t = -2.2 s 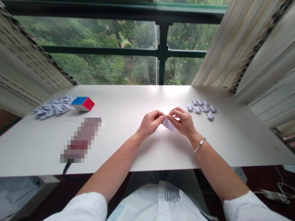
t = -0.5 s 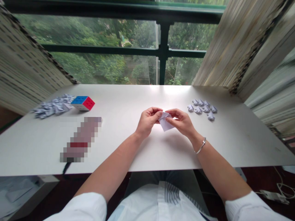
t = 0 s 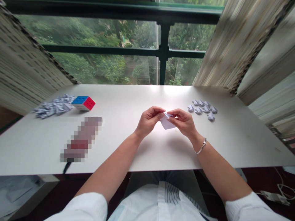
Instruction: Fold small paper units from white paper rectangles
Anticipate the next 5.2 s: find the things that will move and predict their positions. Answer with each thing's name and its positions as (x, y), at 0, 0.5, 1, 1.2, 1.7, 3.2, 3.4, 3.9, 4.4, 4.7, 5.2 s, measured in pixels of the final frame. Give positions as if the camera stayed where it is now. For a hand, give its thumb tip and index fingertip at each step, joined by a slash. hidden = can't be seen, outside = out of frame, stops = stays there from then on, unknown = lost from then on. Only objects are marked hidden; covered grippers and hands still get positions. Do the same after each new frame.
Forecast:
left hand: (165, 115)/(164, 113) (167, 117)/(163, 115) (168, 118)/(164, 116) (168, 119)/(164, 118) (167, 118)/(164, 116) (167, 117)/(165, 118) (167, 117)/(165, 118) (166, 115)/(164, 115) (166, 119)/(166, 118) stops
right hand: (168, 120)/(168, 115) (170, 117)/(169, 117) (171, 116)/(170, 115) (171, 117)/(170, 116) (173, 114)/(171, 114) (170, 116)/(168, 118) (173, 114)/(169, 117) (169, 118)/(169, 116) stops

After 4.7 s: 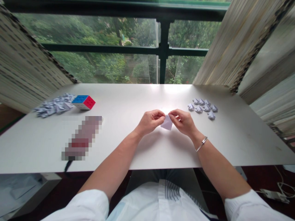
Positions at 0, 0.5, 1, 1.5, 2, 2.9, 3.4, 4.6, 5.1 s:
left hand: (166, 118)/(166, 119) (168, 118)/(166, 119) (167, 119)/(166, 120) (166, 119)/(166, 118) (167, 116)/(167, 115) (168, 116)/(167, 115) (167, 115)/(168, 112) (162, 110)/(160, 111) (166, 114)/(165, 115)

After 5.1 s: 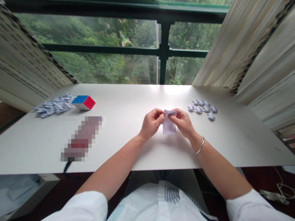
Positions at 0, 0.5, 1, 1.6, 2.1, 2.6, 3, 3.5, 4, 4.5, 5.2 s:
left hand: (167, 115)/(165, 116) (167, 114)/(163, 113) (165, 113)/(163, 115) (166, 114)/(163, 114) (171, 121)/(168, 117) (166, 115)/(163, 113) stops

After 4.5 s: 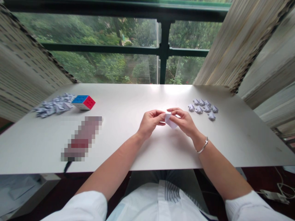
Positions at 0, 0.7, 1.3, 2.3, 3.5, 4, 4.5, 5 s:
right hand: (169, 116)/(170, 119) (168, 117)/(169, 118) (169, 116)/(169, 112) (168, 118)/(168, 116) stops

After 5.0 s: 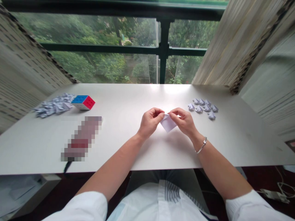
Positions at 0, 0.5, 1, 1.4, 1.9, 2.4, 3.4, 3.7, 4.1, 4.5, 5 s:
small white folded paper: (168, 123) (167, 123) (167, 123) (167, 127) (167, 120) (166, 121) (166, 123) (167, 123) (164, 122) (163, 127) (163, 120)

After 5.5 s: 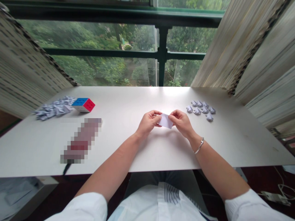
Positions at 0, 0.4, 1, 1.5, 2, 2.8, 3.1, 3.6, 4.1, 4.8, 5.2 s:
small white folded paper: (166, 121) (164, 119) (166, 116) (168, 117) (165, 122) (166, 122) (162, 123) (161, 126) (160, 128) (165, 126) (163, 125)
right hand: (168, 116)/(170, 118) (165, 118)/(167, 117) (170, 113)/(172, 114) (170, 116)/(167, 111) (167, 117)/(167, 115) (167, 117)/(166, 117) (166, 119)/(164, 117) (167, 121)/(163, 120) (167, 121)/(165, 122) (167, 117)/(168, 119) (167, 118)/(166, 118)

